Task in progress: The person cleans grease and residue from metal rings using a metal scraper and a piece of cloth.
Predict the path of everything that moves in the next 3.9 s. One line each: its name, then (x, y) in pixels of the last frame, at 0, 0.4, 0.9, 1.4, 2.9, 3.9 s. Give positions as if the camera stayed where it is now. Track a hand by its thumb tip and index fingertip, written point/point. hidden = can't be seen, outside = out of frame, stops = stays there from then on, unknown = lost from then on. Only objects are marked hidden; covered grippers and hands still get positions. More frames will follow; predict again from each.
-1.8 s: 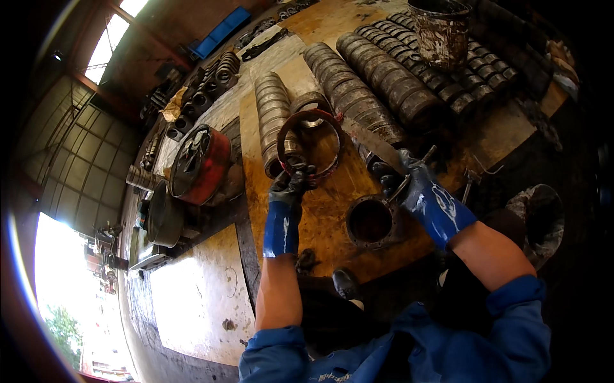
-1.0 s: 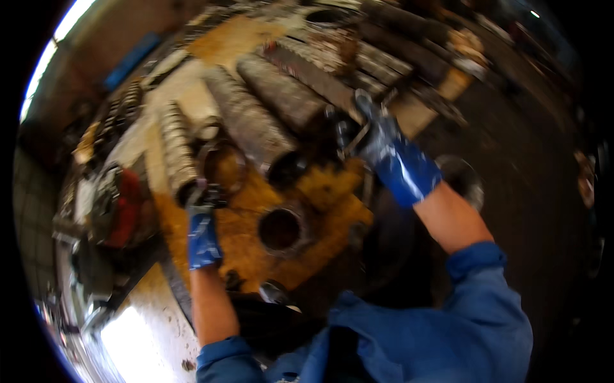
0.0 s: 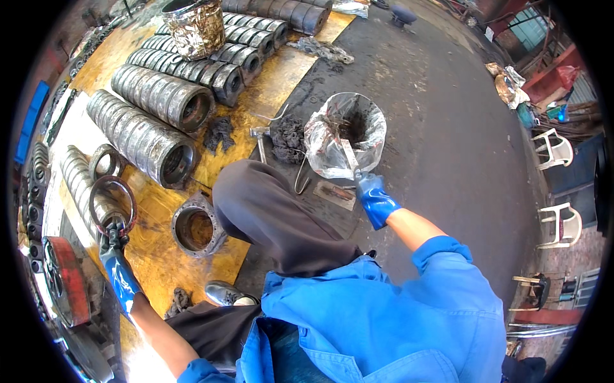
greasy thin metal ring: (113, 206) (116, 202) (94, 203) (73, 213) (128, 202) (126, 199)
long flat metal scraper: (352, 161) (375, 181) (373, 147) (139, 148) (134, 195) (156, 180)
left hand: (112, 232)/(112, 227) (115, 225)/(115, 221) (103, 229)/(102, 222) (90, 240)/(85, 229) (136, 238)/(129, 227) (114, 218)/(118, 224)
right hand: (360, 178)/(360, 171) (379, 191)/(378, 183) (392, 165)/(379, 166) (165, 137)/(155, 154) (163, 192)/(155, 192) (159, 185)/(155, 188)

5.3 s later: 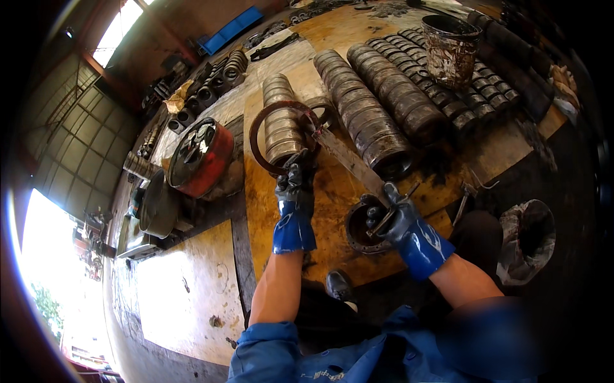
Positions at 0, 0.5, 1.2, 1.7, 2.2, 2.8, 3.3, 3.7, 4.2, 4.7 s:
greasy thin metal ring: (285, 137) (305, 142) (314, 152) (319, 161) (322, 169) (317, 156) (326, 178) (320, 158) (325, 177) (310, 150)
long flat metal scraper: (354, 166) (372, 160) (375, 170) (377, 169) (350, 183) (385, 173) (364, 182) (393, 167) (374, 177) (387, 169)
left hand: (302, 167)/(298, 154) (305, 172)/(306, 162) (300, 180)/(307, 173) (299, 181)/(310, 178) (306, 187)/(313, 185) (307, 179)/(312, 176) (311, 193)/(316, 191) (311, 181)/(317, 178) (315, 191)/(321, 188) (300, 180)/(308, 176)
right hand: (388, 185)/(378, 186) (407, 177)/(393, 181) (407, 178)/(391, 184) (408, 183)/(396, 184) (385, 207)/(382, 205) (414, 179)/(398, 189) (400, 200)/(393, 200) (420, 179)/(405, 183) (413, 182)/(401, 184) (422, 177)/(404, 183)

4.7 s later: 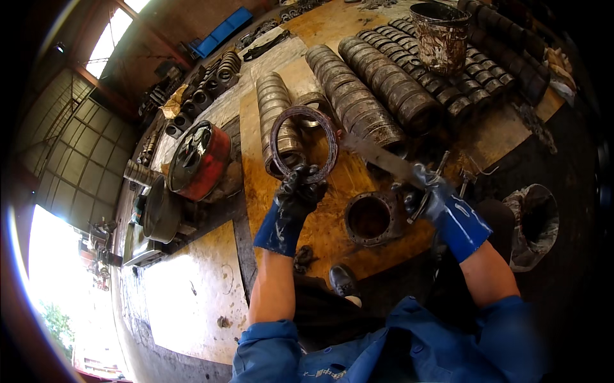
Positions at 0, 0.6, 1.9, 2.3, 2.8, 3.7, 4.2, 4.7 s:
greasy thin metal ring: (304, 145) (375, 171) (336, 183) (335, 203) (334, 207) (335, 188) (325, 171) (321, 157)
long flat metal scraper: (383, 159) (370, 167) (375, 192) (360, 203) (359, 204) (381, 177) (385, 176) (374, 182)
left hand: (296, 175)/(304, 170) (344, 200)/(346, 194) (324, 190)/(323, 193) (325, 204)/(321, 203) (325, 206)/(321, 204) (324, 193)/(324, 195) (316, 183)/(319, 182) (318, 179)/(318, 172)
right hand: (418, 165)/(401, 172) (403, 172)/(392, 182) (408, 208)/(403, 200) (411, 222)/(390, 208) (410, 220)/(388, 209) (415, 188)/(407, 181) (406, 191)/(402, 188) (401, 193)/(394, 194)

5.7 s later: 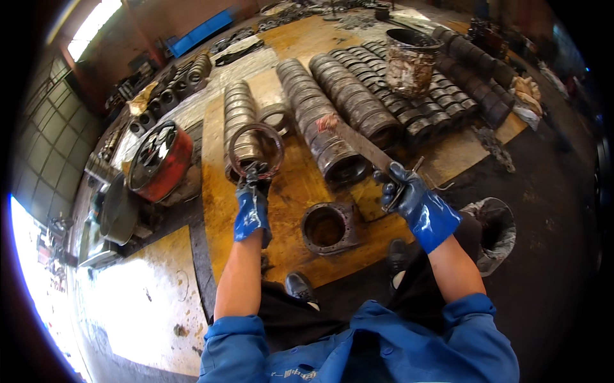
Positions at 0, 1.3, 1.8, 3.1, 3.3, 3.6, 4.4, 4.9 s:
greasy thin metal ring: (256, 151) (260, 156) (270, 159) (255, 143) (254, 148) (289, 157) (305, 184) (313, 197)
long flat metal scraper: (363, 146) (479, 269) (494, 267) (321, 159) (304, 176) (324, 161) (343, 171) (348, 197)
left hand: (249, 171)/(249, 164) (253, 173)/(257, 167) (263, 176)/(267, 170) (251, 175)/(254, 165) (248, 174)/(253, 165) (271, 175)/(279, 173) (290, 192)/(292, 194) (298, 208)/(296, 205)
right hand: (391, 165)/(380, 166) (478, 292)/(478, 285) (495, 284)/(488, 281) (356, 173)/(349, 177) (343, 185)/(332, 192) (366, 172)/(358, 177) (381, 174)/(374, 182) (372, 201)/(366, 200)

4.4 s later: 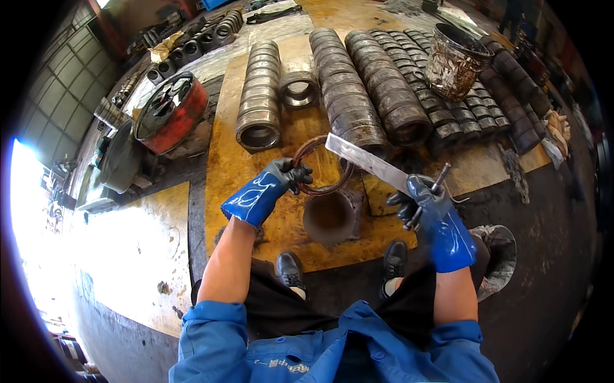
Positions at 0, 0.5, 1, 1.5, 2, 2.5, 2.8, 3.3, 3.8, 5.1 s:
greasy thin metal ring: (323, 166) (329, 181) (319, 181) (326, 182) (330, 168) (330, 170) (315, 183) (319, 167) (318, 171) (329, 174)
long flat metal scraper: (370, 164) (368, 193) (357, 195) (356, 175) (373, 164) (370, 163) (344, 177) (472, 123) (504, 269) (491, 311)
left hand: (306, 171)/(307, 172) (310, 189)/(308, 185) (301, 184)/(301, 180) (311, 183)/(309, 179) (315, 172)/(316, 174) (314, 175)/(315, 175) (308, 179)/(306, 172) (303, 173)/(304, 171) (304, 174)/(306, 172) (313, 174)/(312, 174)
right hand: (412, 179)/(401, 184) (392, 204)/(386, 201) (389, 209)/(379, 202) (383, 193)/(379, 197) (397, 180)/(385, 181) (395, 180)/(384, 181) (385, 188)/(377, 186) (494, 170)/(471, 159) (504, 290)/(497, 285) (493, 318)/(488, 311)

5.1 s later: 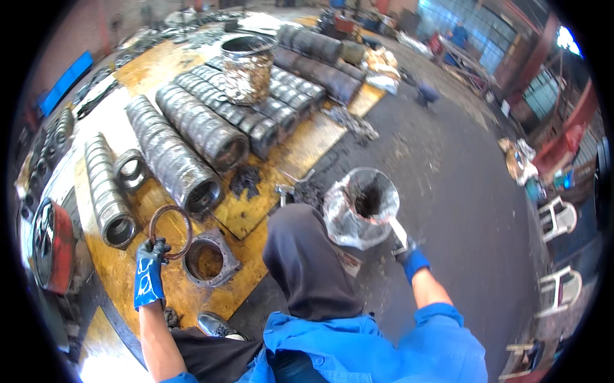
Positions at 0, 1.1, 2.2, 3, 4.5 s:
greasy thin metal ring: (170, 233) (150, 215) (152, 219) (153, 206) (157, 239)
long flat metal scraper: (399, 233) (190, 184) (173, 204) (162, 206) (173, 221)
left hand: (158, 241)/(160, 241) (143, 234)/(143, 228) (146, 239)/(146, 232) (129, 216)/(127, 211) (146, 244)/(149, 246)
right hand: (407, 235)/(396, 235) (211, 175)/(200, 187) (194, 200)/(189, 209) (184, 212)/(180, 213) (208, 227)/(193, 217)

